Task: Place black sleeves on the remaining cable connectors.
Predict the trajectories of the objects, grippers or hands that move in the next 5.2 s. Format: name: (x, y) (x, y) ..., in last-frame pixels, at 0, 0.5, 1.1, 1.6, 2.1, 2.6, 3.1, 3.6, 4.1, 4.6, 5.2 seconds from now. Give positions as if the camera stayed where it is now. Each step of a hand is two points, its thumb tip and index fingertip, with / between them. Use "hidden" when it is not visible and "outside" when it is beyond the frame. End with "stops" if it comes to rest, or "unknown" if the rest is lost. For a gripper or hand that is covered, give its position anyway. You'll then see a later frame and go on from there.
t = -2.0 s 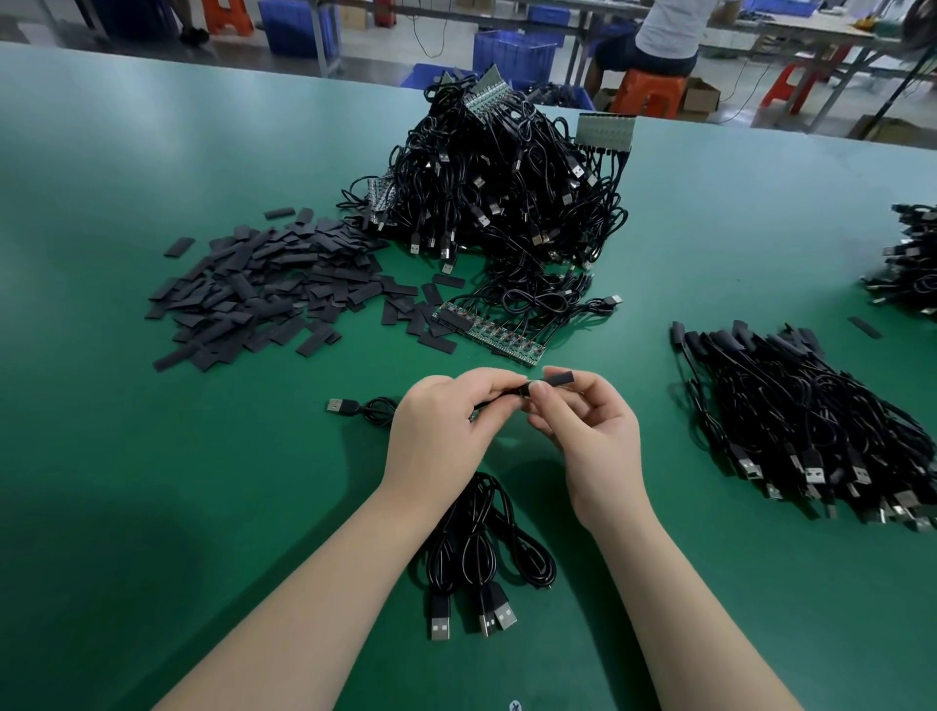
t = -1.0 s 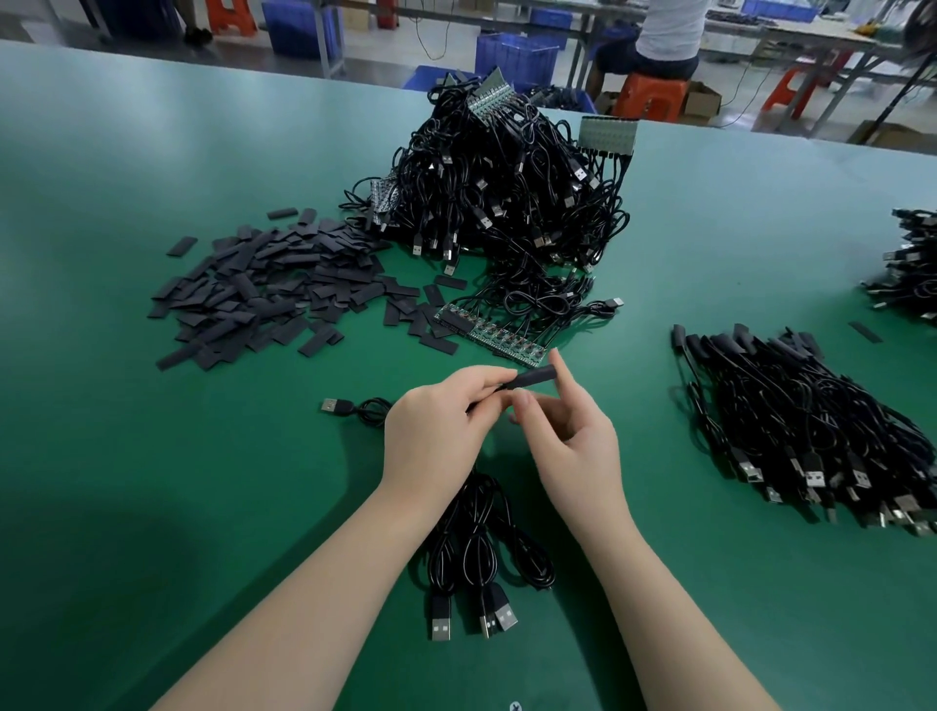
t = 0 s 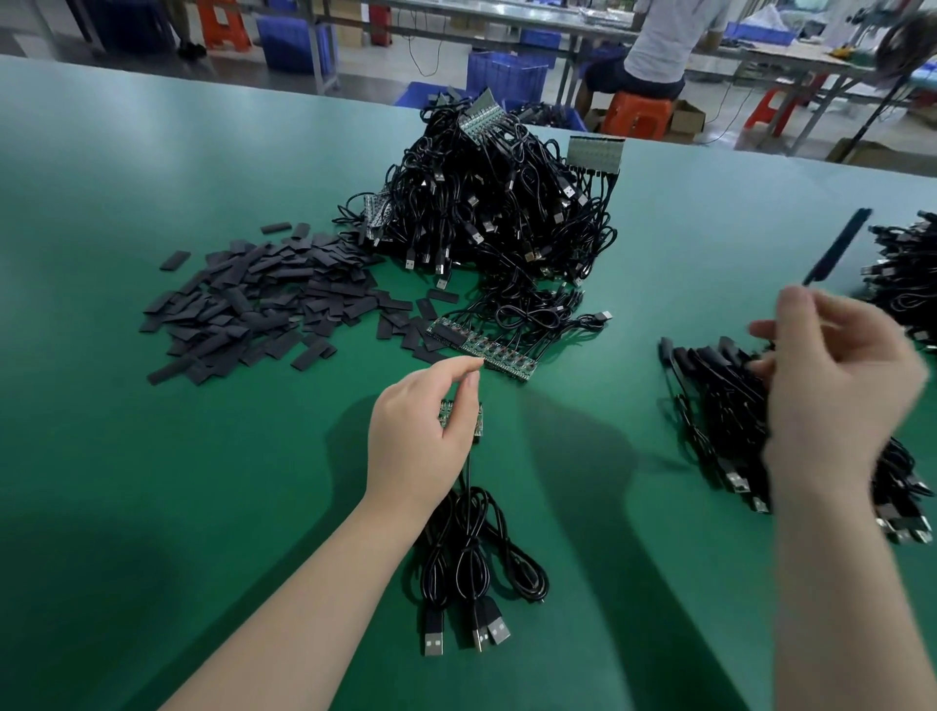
circuit board strip with attached USB cables: (464, 535) (464, 535) (451, 528) (461, 527) (454, 525) (450, 513) stops
black coiled USB cable: hidden hidden hidden (476, 497) (479, 503) (580, 443) (398, 419) (388, 426) (351, 421) stops
flat black sleeve: (309, 355) (309, 355) (309, 355) (309, 355) (309, 355) (309, 355) (367, 370) (430, 386) (497, 403) stops
left hand: (469, 375)/(479, 358) (439, 390)/(437, 344) (467, 390)/(453, 348) (491, 410)/(483, 390) (478, 396)/(472, 376) (458, 415)/(456, 379) (304, 345)/(299, 323) (294, 353)/(302, 343) (476, 399)/(499, 384) (488, 424)/(499, 391) (485, 419)/(494, 387)
right hand: (801, 287)/(784, 295) (704, 369)/(730, 353) (475, 418)/(488, 401) (495, 403)/(498, 404) (515, 395)/(514, 404) (667, 293)/(680, 286) (526, 377)/(526, 375) (506, 424)/(514, 425) (504, 414)/(505, 393) (513, 409)/(513, 412) (507, 409)/(512, 399)

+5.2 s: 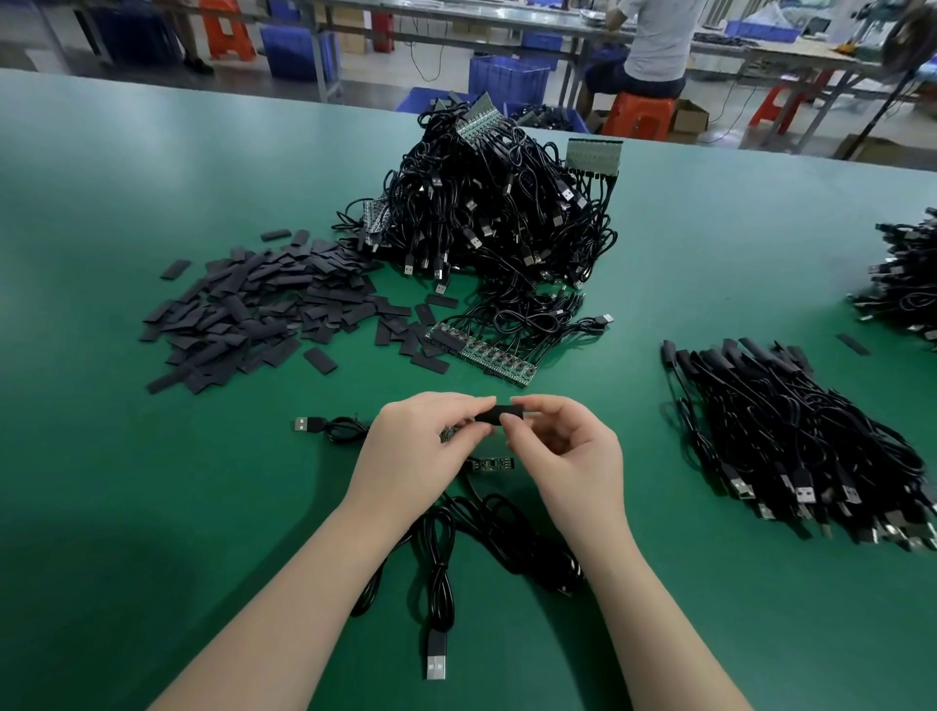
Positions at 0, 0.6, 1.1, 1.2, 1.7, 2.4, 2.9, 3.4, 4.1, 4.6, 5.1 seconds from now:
flat black sleeve: (501, 413) (502, 421) (530, 409) (523, 410) (521, 408) (522, 407) (527, 407) (528, 405) (534, 405) (535, 409) (525, 411)
left hand: (483, 426)/(492, 394) (498, 434)/(511, 412) (496, 436)/(492, 429) (491, 425)/(490, 416) (483, 417)/(486, 409) (488, 423)/(490, 413) (489, 424)/(491, 411) (491, 425)/(491, 410) stops
right hand: (505, 416)/(510, 406) (502, 422)/(509, 415) (531, 403)/(539, 407) (525, 408)/(532, 409) (521, 410)/(527, 405) (523, 409)/(527, 403) (530, 407)/(537, 400) (528, 408)/(537, 401) (523, 409)/(535, 390) (519, 411)/(536, 403) (511, 417)/(526, 408)

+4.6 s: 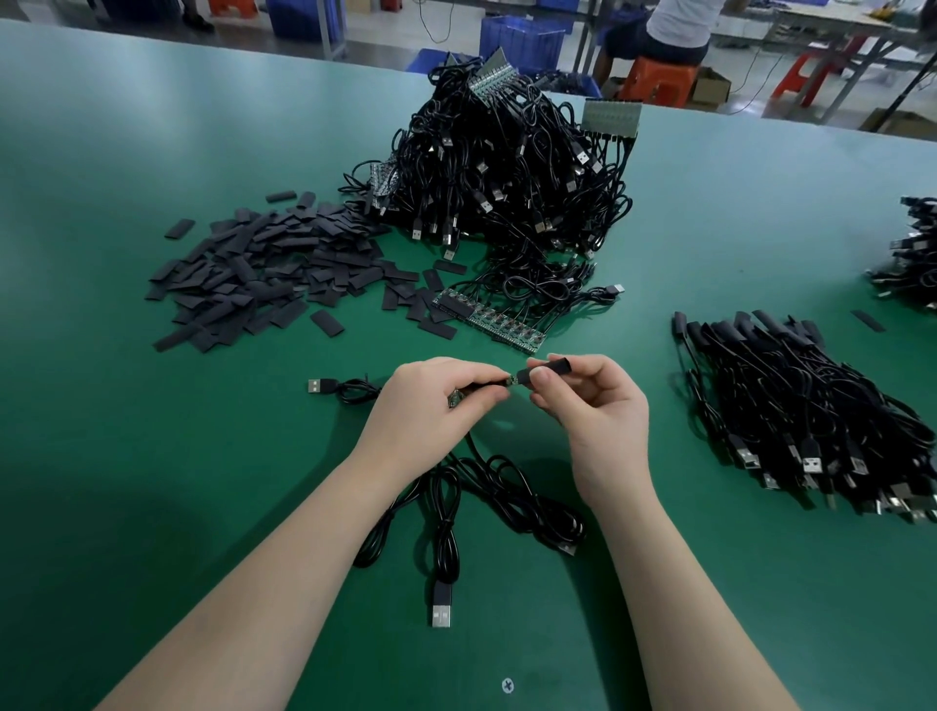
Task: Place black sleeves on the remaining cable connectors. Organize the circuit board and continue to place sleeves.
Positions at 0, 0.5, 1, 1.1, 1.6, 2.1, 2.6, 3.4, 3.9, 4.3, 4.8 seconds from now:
black coiled USB cable: (360, 391) (362, 393) (366, 395) (367, 394) (367, 397) (365, 403) (513, 396) hidden hidden hidden hidden
flat black sleeve: (545, 371) (534, 373) (535, 373) (537, 373) (534, 376) (522, 361) (629, 326) hidden hidden hidden hidden
left hand: (501, 389)/(509, 375) (508, 386)/(506, 371) (503, 385)/(509, 369) (503, 383)/(509, 367) (503, 385)/(510, 364) (487, 377)/(503, 353) (488, 357)/(488, 316) (450, 371)/(442, 347) (479, 369)/(478, 353) (498, 388)/(498, 351) (500, 384)/(494, 340)
right hand: (527, 375)/(545, 365) (519, 381)/(535, 370) (520, 373)/(535, 356) (526, 372)/(538, 359) (518, 380)/(530, 368) (512, 376)/(540, 319) (598, 331)/(584, 343) (731, 305)/(753, 288) (477, 387)/(477, 387) (503, 379)/(511, 375) (506, 379)/(515, 388)

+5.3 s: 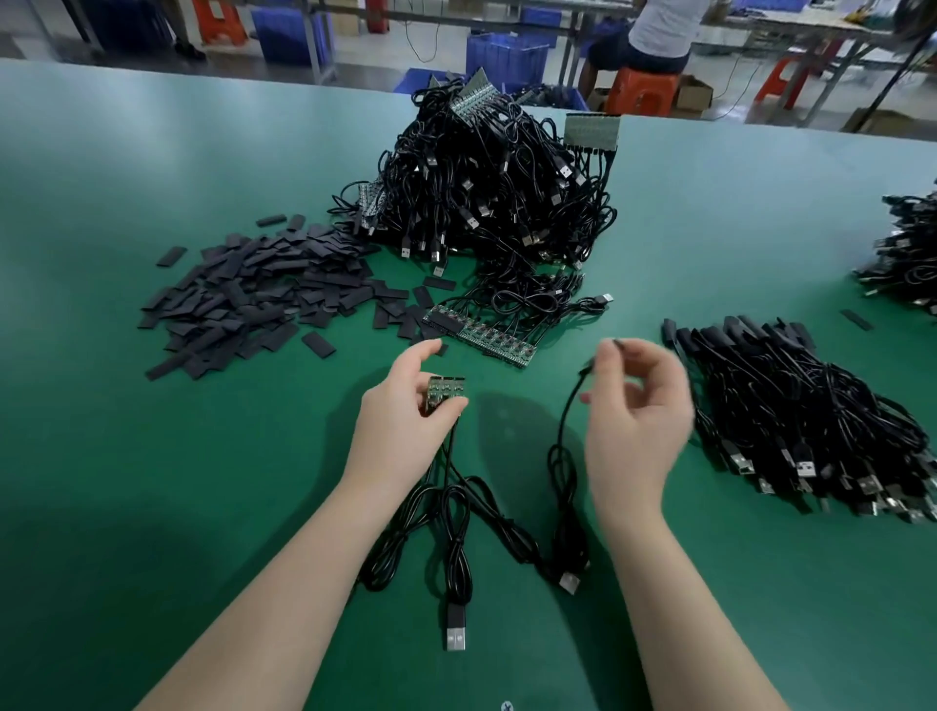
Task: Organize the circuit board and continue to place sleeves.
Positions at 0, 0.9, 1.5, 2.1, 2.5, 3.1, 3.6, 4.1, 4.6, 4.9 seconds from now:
black coiled USB cable: (564, 484) (367, 472) (324, 497) (320, 496) (322, 498) (326, 492) (448, 412) stops
flat black sleeve: (318, 344) (330, 360) (485, 405) (498, 387) (535, 375) (520, 376) (517, 377) (524, 377) stops
left hand: (464, 397)/(445, 340) (329, 355)/(332, 345) (484, 420)/(507, 365) (480, 401)/(498, 380) (492, 422)/(485, 411) (486, 400)/(487, 380) (489, 401)/(495, 370) (503, 408)/(501, 372) (501, 404)/(498, 376) (490, 395)/(495, 384)
right hand: (603, 345)/(605, 347) (489, 419)/(473, 410) (498, 392)/(493, 391) (486, 399)/(491, 375) (529, 376)/(534, 374) (517, 382)/(525, 377) (516, 382)/(517, 368) (521, 373)/(520, 370) (512, 382)/(512, 375) (510, 385)/(511, 379)

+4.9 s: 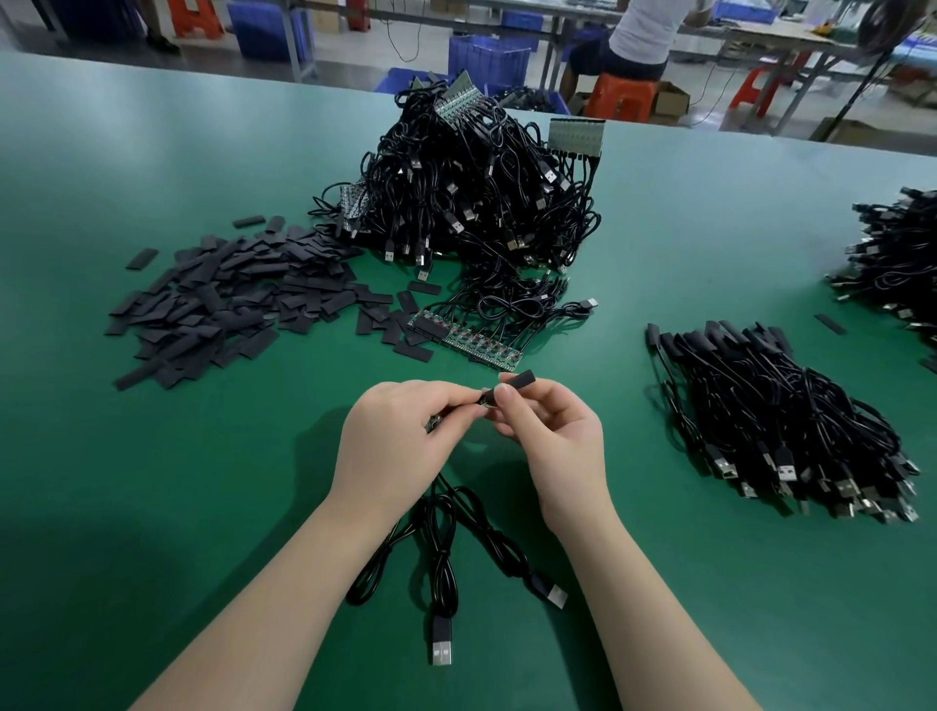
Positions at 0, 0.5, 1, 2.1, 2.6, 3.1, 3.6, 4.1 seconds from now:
flat black sleeve: (511, 387) (500, 387) (491, 378) hidden hidden hidden hidden hidden
left hand: (476, 404)/(481, 392) (469, 405)/(472, 388) (464, 402)/(473, 377) (435, 364)/(447, 346) (436, 405)/(422, 390) (463, 399)/(458, 370) (465, 417)/(460, 376) (469, 415)/(467, 378)
right hand: (496, 393)/(497, 387) (485, 394)/(493, 372) (482, 397)/(509, 343) (777, 342)/(806, 358) (505, 379)/(520, 356) (465, 416)/(471, 409) (466, 410)/(475, 410) (473, 406)/(486, 417)

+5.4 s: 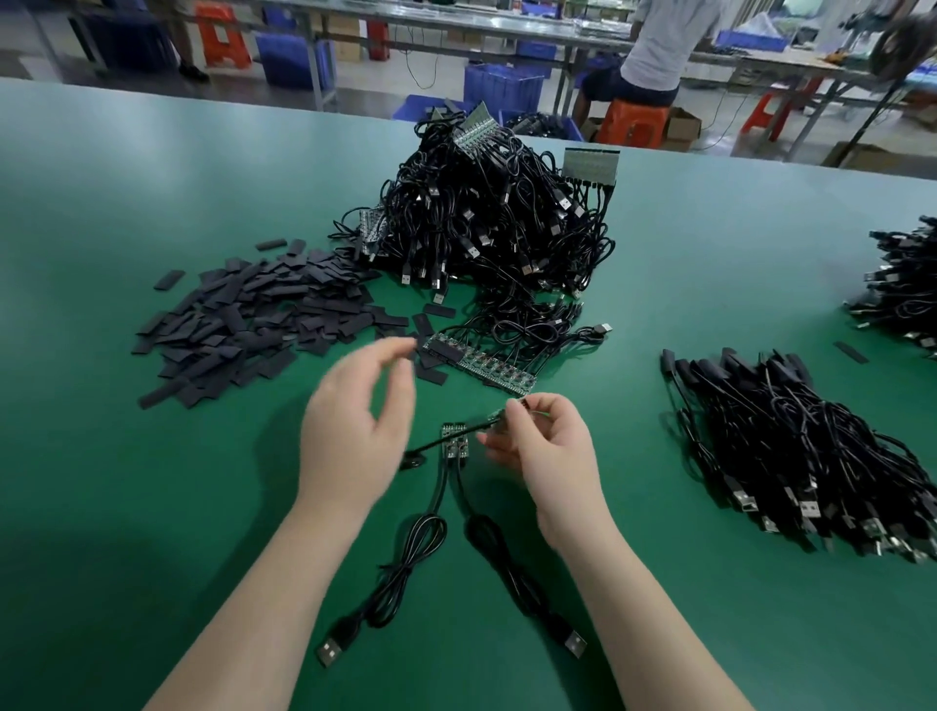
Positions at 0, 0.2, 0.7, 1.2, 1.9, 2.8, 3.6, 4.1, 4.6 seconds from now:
black coiled USB cable: (414, 456) (333, 464) (324, 462) (324, 462) (327, 462) (331, 465) (333, 464) stops
flat black sleeve: (430, 374) (430, 374) (421, 372) (493, 384) (505, 428) (506, 416) (531, 413) stops
left hand: (406, 363)/(411, 333) (473, 437)/(485, 418) (465, 437)/(467, 430) (466, 428)/(469, 428) (471, 433)/(484, 416) (485, 432)/(492, 406) (480, 435)/(483, 404) (478, 421)/(491, 399) (481, 426)/(494, 403)
right hand: (509, 405)/(514, 409) (475, 414)/(487, 413) (436, 373)/(434, 364) (487, 391)/(491, 378) (507, 422)/(513, 409) (494, 425)/(499, 395) (518, 413)/(523, 410) stops

